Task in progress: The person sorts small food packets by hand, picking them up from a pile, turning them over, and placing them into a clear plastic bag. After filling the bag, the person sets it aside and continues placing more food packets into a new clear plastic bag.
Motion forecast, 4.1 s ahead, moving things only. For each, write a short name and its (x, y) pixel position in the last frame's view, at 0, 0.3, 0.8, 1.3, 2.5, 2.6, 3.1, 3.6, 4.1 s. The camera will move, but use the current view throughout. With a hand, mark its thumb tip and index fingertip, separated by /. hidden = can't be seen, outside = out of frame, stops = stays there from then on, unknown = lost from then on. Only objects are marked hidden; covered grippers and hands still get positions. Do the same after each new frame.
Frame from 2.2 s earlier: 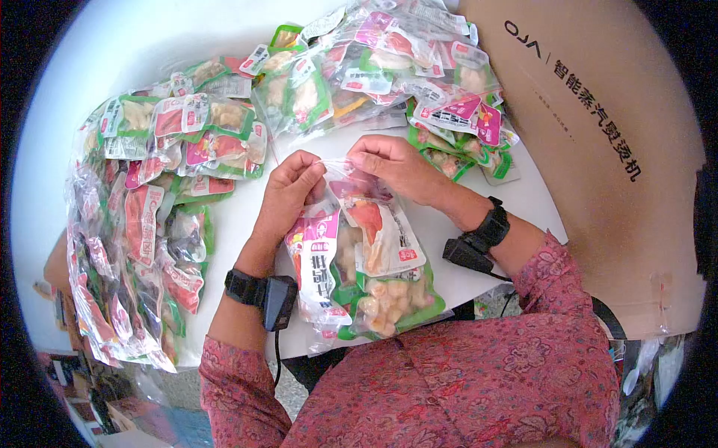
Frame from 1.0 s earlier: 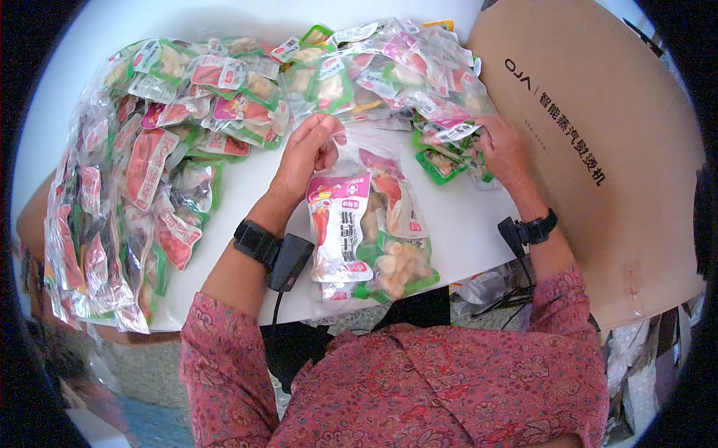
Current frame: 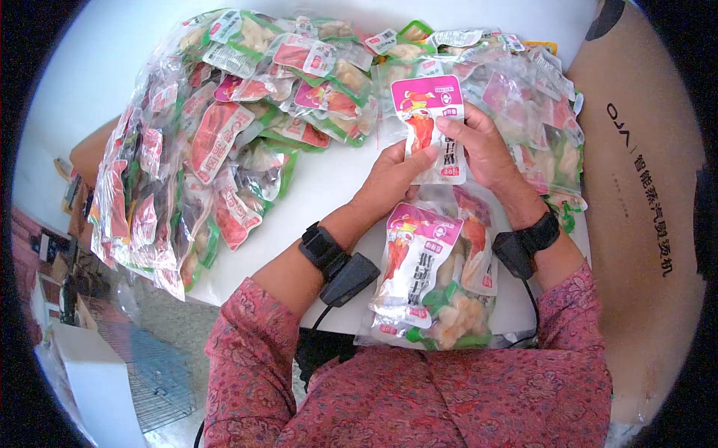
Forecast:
clear zip bag filled with food packets: (432, 267) (437, 259) (443, 253) (440, 264) (442, 266) stops
pink and white chicken snack packet: (430, 129) (436, 132) (433, 136) (436, 130) (434, 135) (432, 133) (441, 143) stops
left hand: (435, 154)/(436, 153) (439, 160)/(437, 151) (417, 138)/(431, 156) (412, 141)/(428, 156) (431, 145)/(428, 137) (429, 145)/(428, 136) (436, 174)/(435, 149) (433, 177)/(432, 148) (423, 143)/(438, 161)
right hand: (444, 119)/(434, 111) (451, 120)/(438, 116) (454, 128)/(439, 125) (464, 126)/(442, 125) (454, 137)/(434, 132) (453, 132)/(435, 128) (458, 131)/(440, 132) (456, 129)/(438, 131) (452, 136)/(435, 138)

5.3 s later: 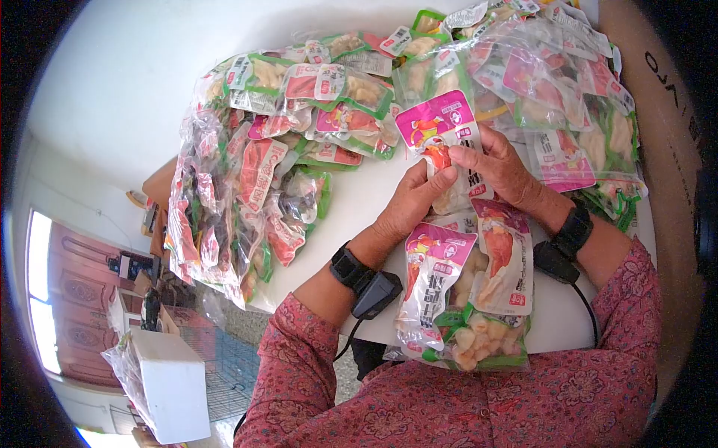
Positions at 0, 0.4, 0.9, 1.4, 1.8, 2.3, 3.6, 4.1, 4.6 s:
pink and white chicken snack packet: (444, 148) (439, 143) (418, 124) (426, 135) (440, 129) (444, 132) (446, 125) stops
left hand: (446, 165)/(457, 162) (456, 170)/(456, 154) (415, 148)/(439, 155) (404, 140)/(436, 152) (432, 154)/(438, 153) (441, 172)/(449, 165) (442, 164)/(450, 159) (441, 165)/(449, 151) (439, 165)/(448, 149)
right hand: (456, 153)/(445, 144) (458, 151)/(444, 136) (454, 143)/(447, 127) (463, 131)/(449, 116) (476, 113)/(467, 114) (482, 111)/(469, 119) (469, 131)/(453, 122) stops

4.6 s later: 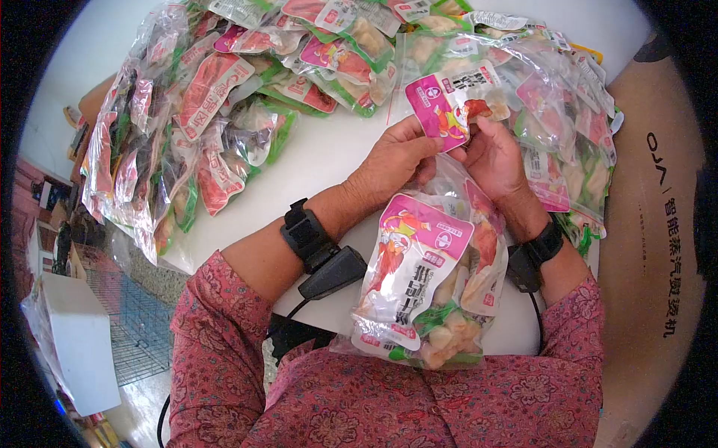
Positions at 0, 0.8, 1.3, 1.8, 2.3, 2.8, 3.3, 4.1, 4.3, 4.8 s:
clear zip bag filled with food packets: (430, 269) (428, 269) (428, 269) (428, 269) (428, 270) (430, 268) (437, 266) (444, 271) (452, 273) (482, 294)
pink and white chicken snack packet: (457, 104) (456, 105) (456, 103) (455, 104) (455, 103) (448, 103) (448, 99) (519, 89) (509, 94) (496, 124)
left hand: (440, 141)/(452, 129) (439, 137)/(451, 128) (439, 137)/(451, 131) (438, 136)/(450, 130) (435, 136)/(451, 132) (428, 127)/(439, 129) (429, 114)/(431, 111) (453, 163)/(453, 155) (463, 152)/(461, 143) (520, 168)/(515, 165)
right hand: (484, 116)/(461, 107) (486, 115)/(461, 107) (482, 118)/(459, 109) (484, 118)/(459, 110) (483, 119)/(459, 108) (493, 108)/(471, 106) (482, 118)/(467, 105) (563, 87)/(567, 58) (539, 100)/(533, 68) (530, 108)/(519, 67)

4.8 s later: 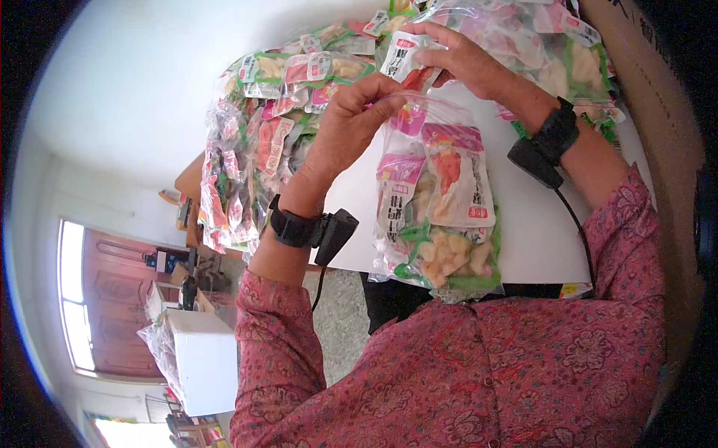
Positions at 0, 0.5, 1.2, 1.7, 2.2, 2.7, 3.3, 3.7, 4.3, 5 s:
clear zip bag filled with food packets: (438, 202) (440, 197) (442, 204) (444, 208) (437, 204) (440, 197) (438, 187) (435, 193) (437, 199) (449, 199)
pink and white chicken snack packet: (409, 81) (420, 99) (431, 170) hidden hidden hidden hidden hidden hidden hidden
empty clear plastic zip bag: (488, 34) (488, 34) (488, 34) (488, 34) (488, 34) (431, 35) (414, 45) (381, 25) outside (353, 59)
left hand: (401, 101)/(404, 100) (402, 101)/(399, 106) (417, 89)/(415, 88) (423, 92)/(421, 92) (391, 97)/(392, 102) (405, 101)/(408, 111) (409, 107)/(417, 122) (411, 108)/(418, 123) (408, 109)/(415, 123) (411, 109)/(416, 109)
right hand: (415, 55)/(402, 32) (432, 67)/(415, 50) (436, 142)/(419, 140) (453, 143)/(448, 140) (412, 120)/(414, 127) outside (479, 36)/(474, 16) outside (403, 12)/outside (410, 59)/(416, 39)

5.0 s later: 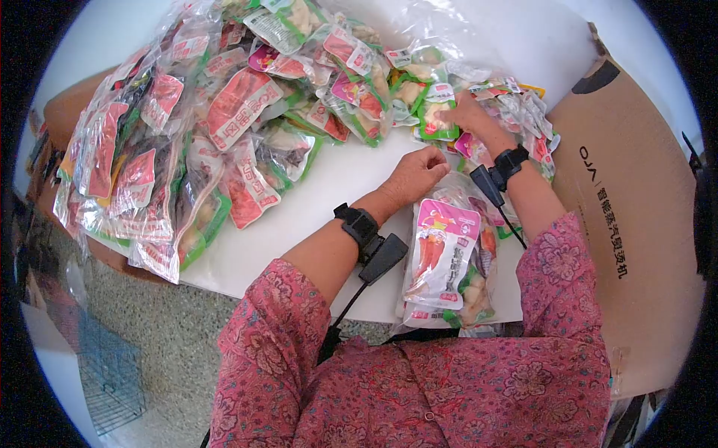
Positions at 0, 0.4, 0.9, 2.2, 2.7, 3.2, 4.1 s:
green and white chicken snack packet: (438, 113) (460, 122) (460, 136) (460, 149) stops
left hand: (447, 168)/(442, 167) (449, 164)/(445, 169) (457, 163)/(456, 153) (441, 151)/(444, 157) (441, 151)/(447, 158) (449, 166)/(448, 157) (456, 168)/(454, 159)
right hand: (435, 115)/(443, 101) (471, 113)/(465, 113) (482, 140)/(469, 129) (474, 158)/(455, 152) stops

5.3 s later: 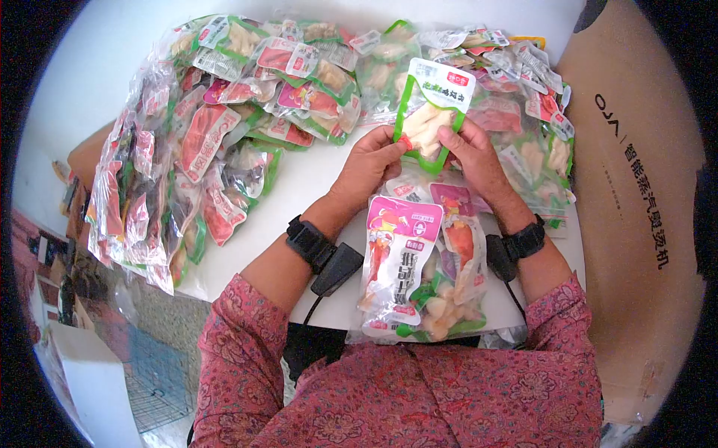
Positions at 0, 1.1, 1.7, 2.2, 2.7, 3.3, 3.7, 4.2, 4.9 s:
clear zip bag filled with food packets: (424, 260) (427, 260) (427, 260) (422, 263) (461, 261) (497, 273) (469, 264) (483, 268) (540, 339)
green and white chicken snack packet: (432, 116) (440, 125) (444, 127) (446, 131) (487, 89) (478, 100) (468, 195) (476, 195) (508, 231)
left hand: (406, 142)/(410, 140) (422, 156)/(432, 140) (422, 162)/(431, 142) (416, 153)/(418, 147) (455, 142)/(453, 138) (502, 164)/(505, 154) (504, 156)/(505, 149) (514, 158)/(516, 148) (496, 359)/(519, 335)
right hand: (441, 129)/(430, 119) (462, 114)/(456, 102) (469, 108)/(451, 105) (468, 109)/(457, 115) (525, 87)/(514, 80) (514, 93)/(493, 72) (479, 184)/(453, 164) (504, 156)/(488, 152) (546, 234)/(546, 117)

